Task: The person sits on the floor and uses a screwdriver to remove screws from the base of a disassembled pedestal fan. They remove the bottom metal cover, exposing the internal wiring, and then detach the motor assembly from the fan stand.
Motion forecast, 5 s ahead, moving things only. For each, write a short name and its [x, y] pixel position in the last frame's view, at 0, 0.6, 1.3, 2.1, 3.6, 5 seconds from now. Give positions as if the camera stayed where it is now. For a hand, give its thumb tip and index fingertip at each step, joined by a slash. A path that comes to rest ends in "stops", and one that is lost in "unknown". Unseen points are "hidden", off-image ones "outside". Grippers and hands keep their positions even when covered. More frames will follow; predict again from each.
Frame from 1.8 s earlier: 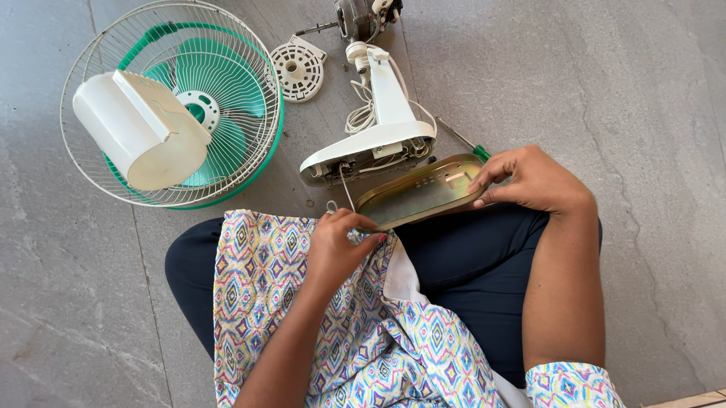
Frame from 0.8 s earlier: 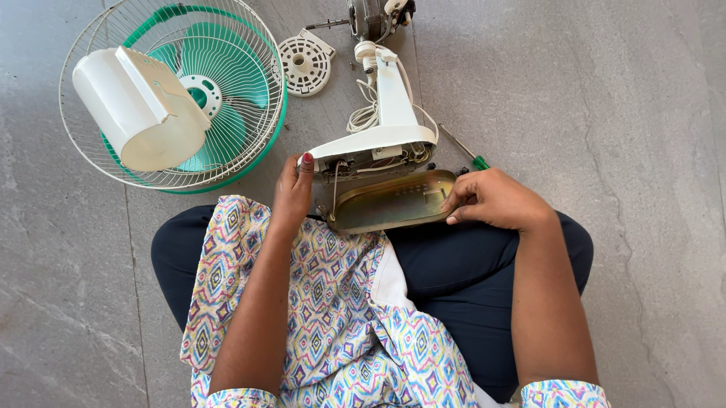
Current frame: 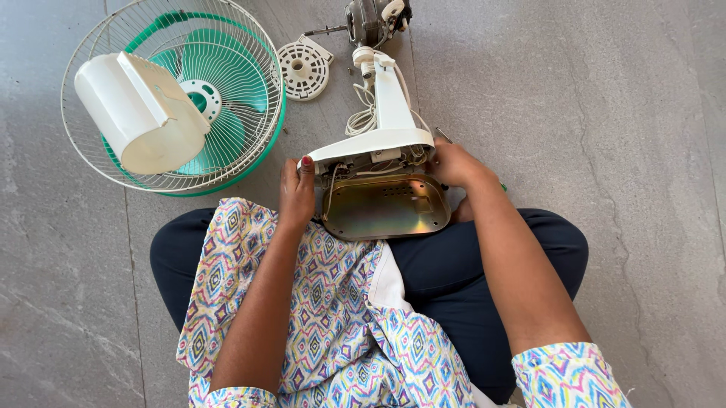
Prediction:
white fan stand with motor: [391, 113] [388, 102] [384, 98] [389, 98] [376, 78] [354, 76]
left hand: [305, 159]/[307, 171] [295, 147]/[296, 167] [292, 140]/[293, 159] [297, 142]/[306, 155] [329, 172]/[306, 162] [291, 134]/[290, 122]
right hand: [426, 166]/[428, 147] [421, 159]/[418, 144] [410, 172]/[414, 148] [420, 156]/[413, 148] [429, 120]/[428, 105] [391, 146]/[402, 105]

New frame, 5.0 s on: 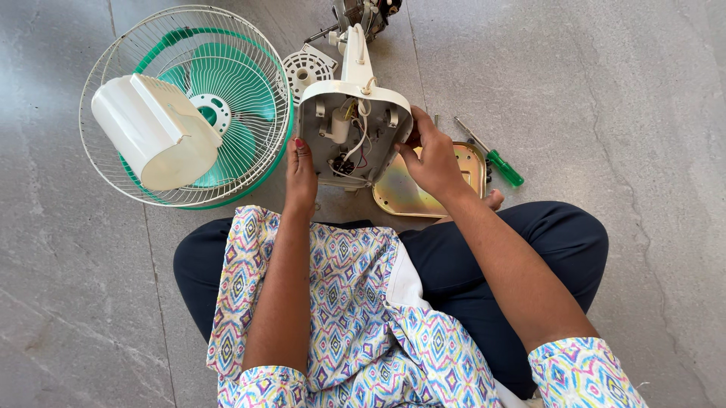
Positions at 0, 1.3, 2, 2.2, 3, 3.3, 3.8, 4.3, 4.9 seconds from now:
white fan stand with motor: [357, 82] [366, 84] [365, 85] [365, 85] [365, 84] [364, 82] [366, 83] [373, 86] [376, 86]
green-handled screwdriver: [490, 153] [490, 153] [502, 143] [503, 140] [504, 99] [484, 107] [449, 115] stops
left hand: [299, 143]/[298, 132] [358, 172]/[336, 148] [341, 172]/[332, 153] [342, 173]/[331, 151] [340, 172]/[331, 152] [341, 169]/[331, 152] [343, 170]/[323, 144] [384, 131]/[369, 119] [382, 120]/[376, 116]
right hand: [398, 147]/[406, 106] [418, 139]/[427, 91] [513, 156]/[517, 143] [513, 151]/[519, 137] [501, 113]/[513, 103] [470, 120]/[482, 114] [425, 127]/[442, 99] [422, 128]/[434, 99] [425, 128]/[433, 103]

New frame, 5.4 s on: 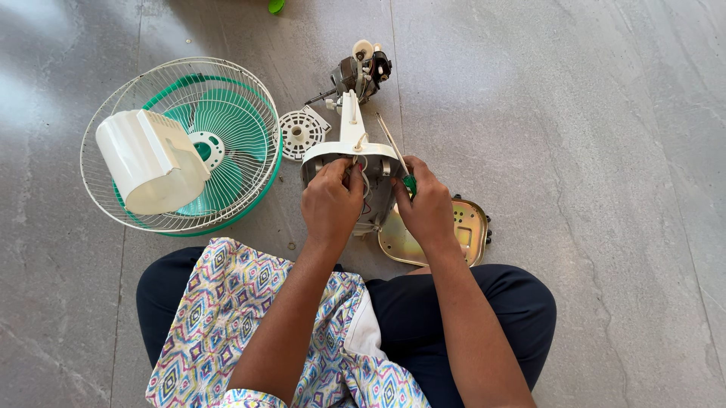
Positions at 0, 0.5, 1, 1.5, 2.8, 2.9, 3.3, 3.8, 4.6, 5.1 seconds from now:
white fan stand with motor: [353, 137] [352, 135] [354, 134] [375, 134] [420, 142] [421, 142] [418, 142] [422, 146] [424, 143] [430, 144]
green-handled screwdriver: [405, 171] [406, 170] [420, 166] [431, 166] [413, 173] [417, 173] [427, 171] [428, 177] [436, 180] [443, 181]
left hand: [356, 168]/[349, 166] [329, 168]/[322, 155] [330, 167]/[314, 149] [356, 169]/[349, 141] [392, 203]/[389, 174] [393, 204]/[391, 173] [377, 201]/[383, 168] [328, 124]/[321, 113] [347, 117]/[338, 108] [346, 120]/[341, 114]
right hand: [393, 180]/[403, 160] [392, 180]/[403, 158] [407, 169]/[418, 153] [414, 164]/[430, 156] [393, 174]/[409, 178] [397, 175]/[411, 178] [403, 175]/[417, 179] [407, 180]/[416, 183] [411, 182]/[421, 182] [419, 183]/[428, 180]

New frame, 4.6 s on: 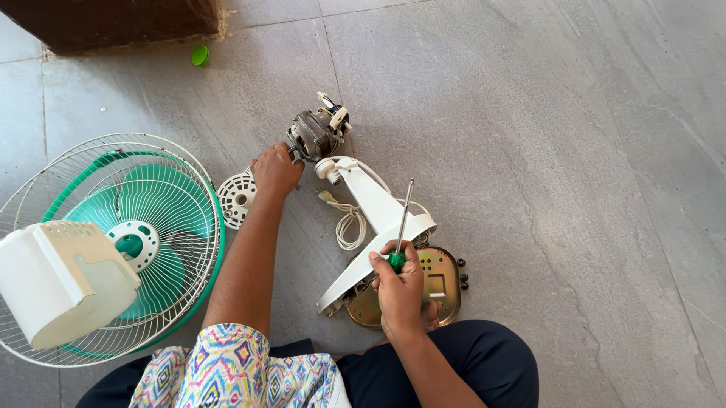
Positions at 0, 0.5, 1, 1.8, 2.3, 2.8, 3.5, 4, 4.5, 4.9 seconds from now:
white fan stand with motor: [380, 209] [399, 203] [410, 213] [413, 239] [406, 237] [396, 233] [385, 237] [366, 262] [340, 304] [317, 364]
green-handled screwdriver: [398, 249] [406, 249] [418, 247] [417, 247] [414, 245] [413, 244] [411, 244] [405, 240] [403, 244] [359, 296]
left hand: [298, 166]/[286, 157] [298, 168]/[291, 162] [293, 166]/[288, 160] [285, 170]/[281, 159] [292, 174]/[280, 167] [290, 175]/[278, 163] [308, 189]/[296, 167] [301, 288]/[291, 270] [334, 318]/[339, 287] [341, 320]/[342, 294]
right hand: [372, 255]/[382, 254] [380, 254]/[390, 250] [390, 252]/[402, 248] [388, 255]/[400, 250] [386, 254]/[398, 248] [386, 253]/[398, 246] [384, 252]/[395, 246] [383, 254]/[389, 243] [383, 255]/[390, 247] [344, 304]/[371, 266]

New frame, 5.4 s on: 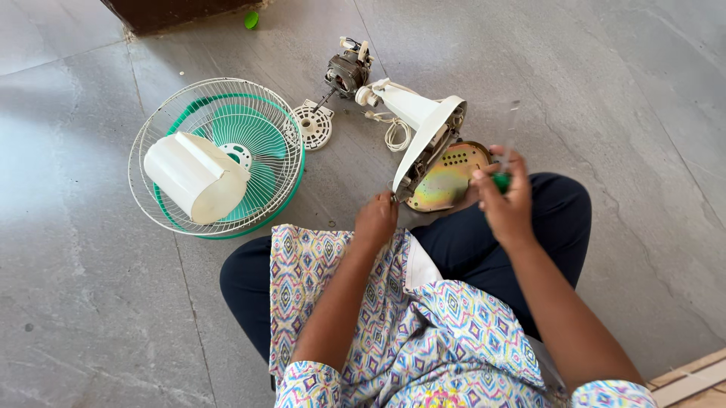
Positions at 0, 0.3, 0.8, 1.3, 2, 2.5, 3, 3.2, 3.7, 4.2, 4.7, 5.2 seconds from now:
white fan stand with motor: [416, 112] [403, 103] [403, 103] [403, 103] [421, 84] [428, 50] [440, 21] [439, 16] [424, 64] [428, 73] [430, 78] [437, 59]
green-handled screwdriver: [503, 171] [611, 181] [561, 195] [608, 195] [559, 139] [418, 126] [417, 131] [418, 129] [448, 105] [454, 104] [453, 103] [466, 96]
left hand: [397, 206]/[391, 196] [414, 216]/[398, 221] [406, 229]/[391, 227] [394, 231]/[383, 236] [399, 182]/[384, 159] [398, 179]/[386, 160] [332, 107]/[325, 97] [334, 101]/[320, 84] [338, 107]/[322, 98] [336, 112]/[325, 111] [335, 122]/[323, 121] [333, 125]/[321, 124]
right hand: [477, 177]/[492, 152] [571, 178]/[600, 160] [533, 197]/[538, 173] [581, 192]/[585, 185] [542, 153]/[544, 141] [398, 141]/[404, 111] [401, 147]/[407, 122] [403, 143]/[407, 121] [425, 111]/[445, 93] [435, 107]/[456, 89] [441, 109]/[452, 90] [451, 100]/[463, 81]

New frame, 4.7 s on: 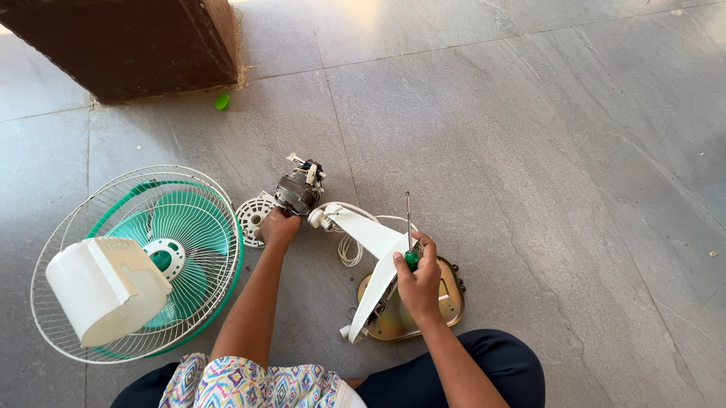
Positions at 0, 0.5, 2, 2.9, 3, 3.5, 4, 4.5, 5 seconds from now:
white fan stand with motor: [378, 239] [377, 245] [312, 321] [326, 332] [329, 333] [338, 336] [340, 323] [344, 320] [358, 277]
green-handled screwdriver: [411, 249] [421, 257] [421, 312] [430, 308] [432, 309] [427, 320] [418, 325] [416, 321] [454, 309]
left hand: [295, 220]/[284, 215] [287, 232]/[275, 228] [274, 283]/[256, 271] [277, 295]/[263, 278] [285, 296]/[268, 280] [290, 299]/[274, 286] [289, 295]/[275, 294] [288, 293]/[272, 297] [286, 294]/[269, 299]
right hand: [396, 255]/[412, 234] [403, 258]/[419, 240] [398, 318]/[418, 294] [415, 317]/[423, 304] [417, 317]/[426, 304] [413, 330]/[420, 322] [410, 336]/[410, 323] [410, 334]/[411, 320] [436, 320]/[439, 310]

